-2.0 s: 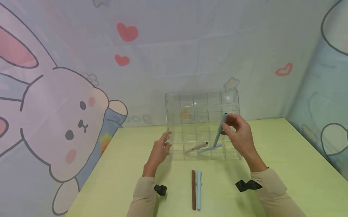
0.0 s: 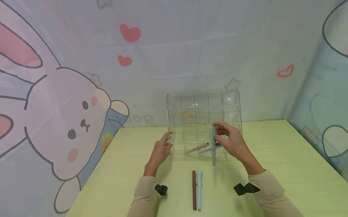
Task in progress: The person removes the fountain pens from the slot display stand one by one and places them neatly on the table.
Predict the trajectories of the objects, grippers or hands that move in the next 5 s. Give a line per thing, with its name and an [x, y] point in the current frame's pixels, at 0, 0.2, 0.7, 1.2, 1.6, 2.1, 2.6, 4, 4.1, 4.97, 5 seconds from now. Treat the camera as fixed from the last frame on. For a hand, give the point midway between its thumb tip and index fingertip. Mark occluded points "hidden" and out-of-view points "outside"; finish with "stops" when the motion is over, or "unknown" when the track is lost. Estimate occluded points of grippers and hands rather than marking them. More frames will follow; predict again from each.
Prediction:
green fountain pen: [214, 146] [214, 149] [215, 159] [216, 167] [213, 174] [211, 180] [210, 187] [206, 192] stops
right hand: [209, 129] [209, 132] [209, 140] [208, 149] [206, 156] [204, 161] [204, 168] [201, 173] [201, 173] [203, 173] [204, 173]

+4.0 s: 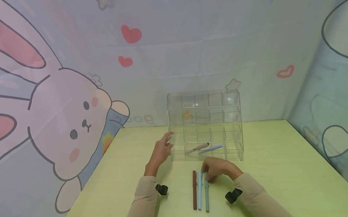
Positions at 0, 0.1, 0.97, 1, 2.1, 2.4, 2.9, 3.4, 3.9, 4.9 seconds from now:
right hand: [201, 173] [201, 173] [203, 173] [204, 173] [211, 143] [213, 138] [219, 132] [219, 132] [214, 138] [212, 145]

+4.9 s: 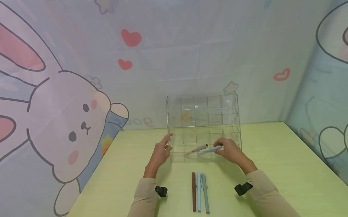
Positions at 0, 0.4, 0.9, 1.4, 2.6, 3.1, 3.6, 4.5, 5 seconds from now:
lavender fountain pen: [210, 151] [210, 150] [212, 148] [214, 141] [215, 138] [214, 141] [213, 157] [211, 176] [214, 185]
right hand: [211, 147] [210, 147] [210, 144] [211, 138] [212, 127] [211, 128] [208, 140] [205, 159] [204, 166]

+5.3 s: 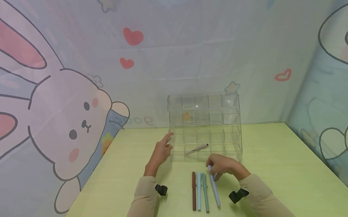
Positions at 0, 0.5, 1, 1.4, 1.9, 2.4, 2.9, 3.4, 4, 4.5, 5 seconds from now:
right hand: [205, 168] [205, 169] [205, 169] [206, 172] [206, 172] [206, 173] [205, 173] [204, 163] [204, 145] [203, 139] [198, 143]

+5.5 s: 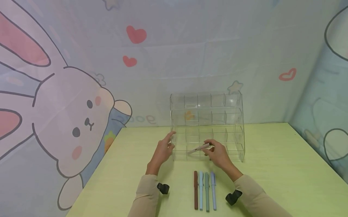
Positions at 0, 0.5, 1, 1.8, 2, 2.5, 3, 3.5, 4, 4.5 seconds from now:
beige fountain pen: [199, 148] [199, 148] [200, 147] [205, 142] [207, 141] [212, 138] [214, 139] [215, 138] [216, 138] [217, 141]
right hand: [200, 143] [200, 143] [202, 141] [208, 134] [211, 133] [215, 130] stops

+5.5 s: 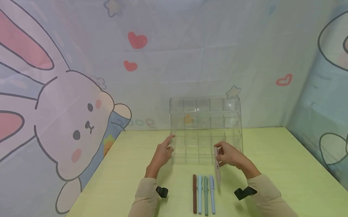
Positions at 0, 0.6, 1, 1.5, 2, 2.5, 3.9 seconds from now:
beige fountain pen: [217, 167] [219, 176] [219, 182] [219, 186] [220, 190] [220, 193] [219, 194]
right hand: [211, 149] [212, 162] [213, 166] [214, 170] [213, 173] stops

